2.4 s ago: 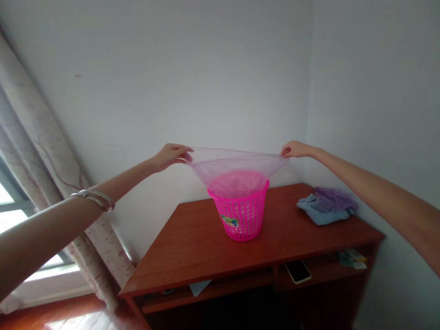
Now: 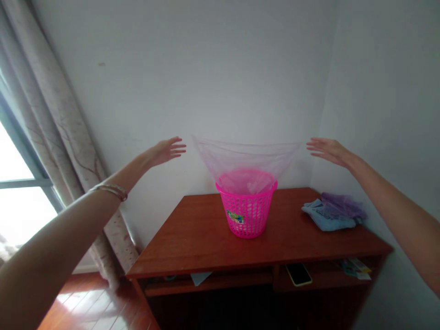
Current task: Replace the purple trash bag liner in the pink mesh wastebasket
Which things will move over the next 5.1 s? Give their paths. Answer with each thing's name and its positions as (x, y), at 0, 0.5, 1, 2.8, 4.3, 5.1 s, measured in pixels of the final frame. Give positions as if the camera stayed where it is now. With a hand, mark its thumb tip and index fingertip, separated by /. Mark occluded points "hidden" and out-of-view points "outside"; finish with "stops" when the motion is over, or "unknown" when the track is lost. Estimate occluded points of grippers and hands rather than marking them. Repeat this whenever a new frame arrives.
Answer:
filled purple trash bag: (246, 165) (247, 173) (247, 176) (259, 144) (247, 207) (250, 212)
left hand: (181, 142)/(185, 144) (223, 151)/(228, 148) (220, 149)/(223, 156) outside/(215, 25) (231, 147)/(228, 158) (246, 158)/(239, 170)
right hand: (311, 147)/(306, 144) (276, 153)/(265, 158) (274, 152)/(270, 148) (301, 2)/(302, 19) (260, 152)/(262, 156) (252, 164)/(255, 165)

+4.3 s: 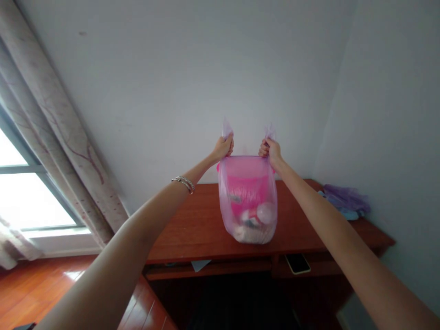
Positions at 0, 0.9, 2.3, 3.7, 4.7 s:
filled purple trash bag: (248, 197) (251, 202) (252, 205) stops
left hand: (232, 132)/(229, 144) (249, 144)/(241, 157) (248, 146)/(249, 149) (236, 160)/(235, 160) (240, 149)/(244, 152)
right hand: (265, 138)/(266, 143) (255, 151)/(258, 152) (255, 150)/(253, 155) (254, 156)/(248, 167) (249, 158)/(240, 156)

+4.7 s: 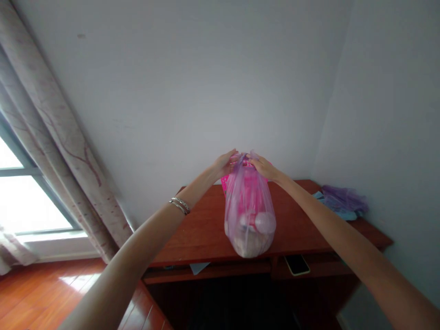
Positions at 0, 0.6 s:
left hand: (238, 151)/(242, 154) (234, 153)/(234, 144)
right hand: (248, 160)/(239, 158) (265, 149)/(255, 147)

